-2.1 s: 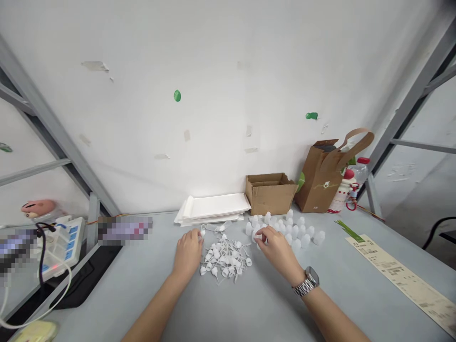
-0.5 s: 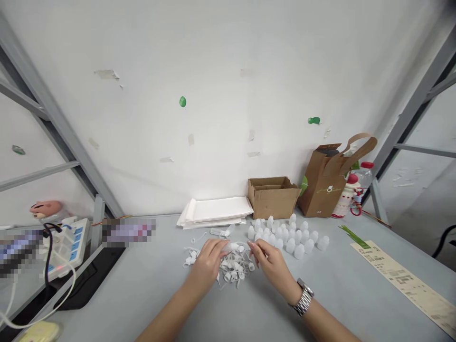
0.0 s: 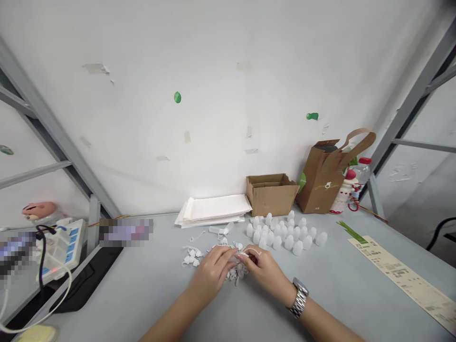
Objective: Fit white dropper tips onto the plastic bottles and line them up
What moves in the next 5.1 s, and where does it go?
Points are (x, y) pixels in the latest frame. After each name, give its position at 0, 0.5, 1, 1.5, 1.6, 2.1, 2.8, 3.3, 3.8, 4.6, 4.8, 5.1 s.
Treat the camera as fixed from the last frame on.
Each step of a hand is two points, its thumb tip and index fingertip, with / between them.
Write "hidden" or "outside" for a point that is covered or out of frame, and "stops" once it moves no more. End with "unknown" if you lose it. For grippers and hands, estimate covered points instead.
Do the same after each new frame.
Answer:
translucent plastic bottle: (234, 256) (233, 256) (232, 255) (232, 253) (233, 253) (232, 252) (229, 249) (234, 253) (221, 241) (229, 249) (230, 248) (232, 251)
left hand: (232, 262)/(239, 250) (229, 260)/(238, 251) (231, 260)/(236, 249) (231, 261)/(236, 250) (231, 260)/(236, 249) (227, 255)/(234, 246) (224, 253)/(231, 242) (228, 257)/(236, 249) (218, 246)/(223, 237) (226, 253)/(228, 237) (226, 254)/(228, 237) (230, 256)/(233, 241)
right hand: (239, 253)/(243, 266) (241, 252)/(246, 268) (241, 251)/(246, 265) (241, 251)/(244, 261) (242, 253)/(242, 257) (243, 249)/(243, 255) (243, 245)/(239, 239) (253, 237)/(248, 246) (244, 247)/(236, 246) (242, 248)/(236, 247) (243, 246)/(238, 244) (241, 248)/(239, 250)

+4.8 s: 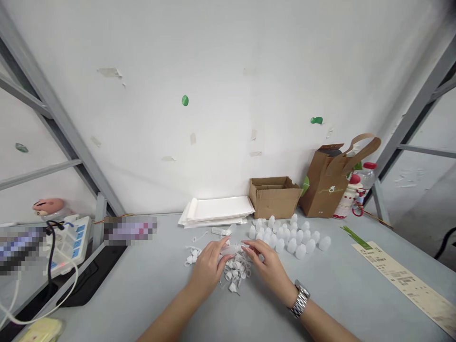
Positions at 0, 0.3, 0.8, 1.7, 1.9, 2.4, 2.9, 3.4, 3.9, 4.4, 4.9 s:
translucent plastic bottle: (233, 249) (235, 252) (278, 253) stops
translucent plastic bottle: hidden hidden hidden (215, 237) (213, 233) (212, 232) (233, 249) (233, 251) (234, 250) (229, 246) (234, 253)
white dropper tip: hidden hidden hidden hidden (226, 279) (238, 252) (244, 244) (241, 250) (243, 249) (237, 244) (239, 252)
left hand: (229, 254)/(231, 238) (233, 257)/(236, 242) (215, 240)/(219, 229) (210, 238)/(216, 232) (207, 236)/(213, 229) (208, 236)/(214, 226) (225, 253)/(234, 244) (226, 255)/(235, 246) (226, 253)/(236, 245) (222, 250)/(230, 241) (226, 258)/(237, 248)
right hand: (246, 248)/(240, 245) (244, 249)/(242, 251) (281, 249)/(281, 255) (233, 296)/(234, 290) (227, 278)/(227, 278) (240, 251)/(245, 260) (245, 244)/(251, 261) (245, 246)/(251, 260) (249, 244)/(253, 262) (256, 236)/(255, 245) (242, 250)/(245, 263)

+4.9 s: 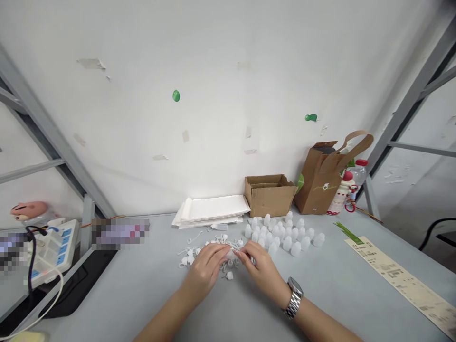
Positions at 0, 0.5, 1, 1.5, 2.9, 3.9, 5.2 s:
translucent plastic bottle: (229, 254) (230, 254) (231, 253) (231, 253) (216, 240) (228, 248) (229, 243)
white dropper tip: (234, 252) (235, 252) (237, 251) (236, 252) (245, 242) (237, 249) (239, 242)
left hand: (221, 259)/(232, 248) (222, 258)/(232, 248) (223, 258)/(232, 247) (223, 259)/(232, 248) (210, 244)/(215, 234) (220, 253)/(229, 244) (221, 251)/(225, 241)
right hand: (238, 250)/(241, 264) (238, 251)/(240, 261) (239, 249)/(241, 261) (239, 250)/(239, 260) (245, 242)/(243, 241) (241, 249)/(241, 260) (241, 248)/(236, 238)

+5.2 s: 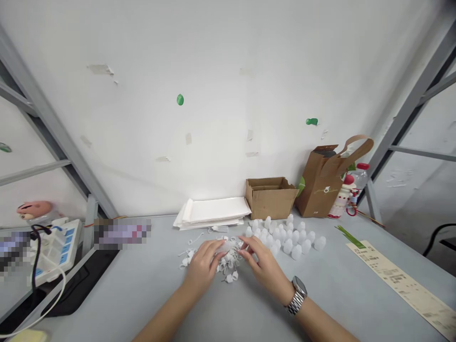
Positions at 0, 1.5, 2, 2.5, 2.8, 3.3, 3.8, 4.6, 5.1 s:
translucent plastic bottle: (229, 245) (254, 241) (253, 241) (254, 241) (254, 241) (255, 238) (254, 237) (251, 236) (252, 241)
white dropper tip with clear stem: hidden (217, 229) (217, 229) (217, 229) (217, 229) (217, 229) (217, 229) (217, 229) (211, 236)
left hand: (222, 252)/(226, 242) (216, 245)/(214, 236) (217, 245)/(215, 236) (217, 246)/(216, 237) (217, 246)/(216, 237) (217, 245)/(214, 237) (217, 246)/(215, 237) (217, 245)/(213, 233) (213, 241)/(209, 232)
right hand: (242, 250)/(237, 240) (250, 238)/(250, 240) (251, 238)/(250, 241) (251, 237)/(250, 241) (251, 237)/(250, 242) (254, 235)/(252, 236) (255, 250)/(253, 254) (251, 238)/(252, 236) (250, 240)/(253, 240)

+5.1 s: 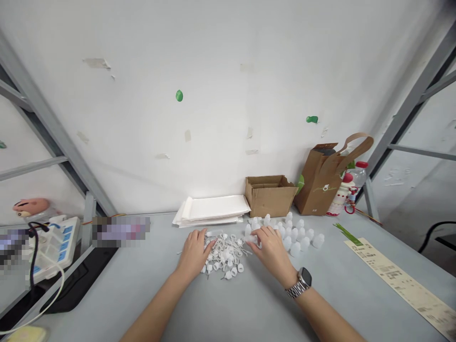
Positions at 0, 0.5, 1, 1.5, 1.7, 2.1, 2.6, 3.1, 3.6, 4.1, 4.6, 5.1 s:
translucent plastic bottle: (252, 238) (251, 240) (250, 242) (249, 245) (246, 245) (251, 238) (255, 241) (255, 240) (235, 245) (234, 250) stops
white dropper tip with clear stem: (210, 234) (209, 234) (209, 235) (209, 235) (209, 234) (208, 235) (209, 234) (208, 233) (223, 245) (223, 249) (223, 246) (223, 250)
left hand: (212, 239)/(208, 230) (203, 236)/(207, 233) (206, 237)/(208, 232) (207, 238)/(207, 235) (207, 238)/(208, 234) (206, 238)/(208, 234) (205, 237)/(208, 235) (205, 235)/(208, 233) (223, 246)/(225, 244) (218, 239)/(218, 254) (217, 239)/(218, 251) (211, 235)/(214, 238)
right hand: (249, 238)/(252, 238) (252, 241)/(253, 245) (252, 248)/(253, 255) (248, 245)/(250, 245) (246, 247)/(246, 244) (251, 241)/(251, 237) (254, 242)/(253, 242) (253, 241)/(251, 238) (238, 254)/(233, 236) (238, 254)/(233, 249) (237, 254)/(235, 252) (238, 255)/(235, 252)

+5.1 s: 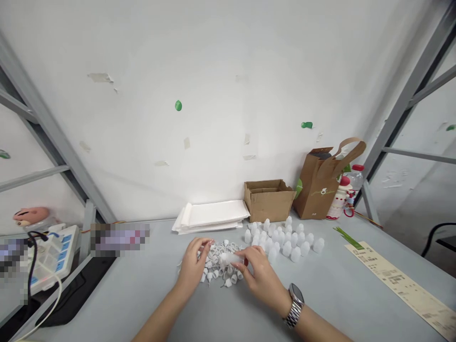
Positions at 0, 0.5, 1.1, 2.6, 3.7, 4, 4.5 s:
white dropper tip with clear stem: (222, 256) (220, 258) (222, 260) (223, 258) (225, 251) (222, 257) (206, 239)
left hand: (211, 241)/(214, 245) (222, 258)/(224, 264) (222, 257)/(219, 274) (221, 254)/(219, 270) (221, 253)/(227, 252) (223, 252)/(222, 269) (203, 235)/(203, 251)

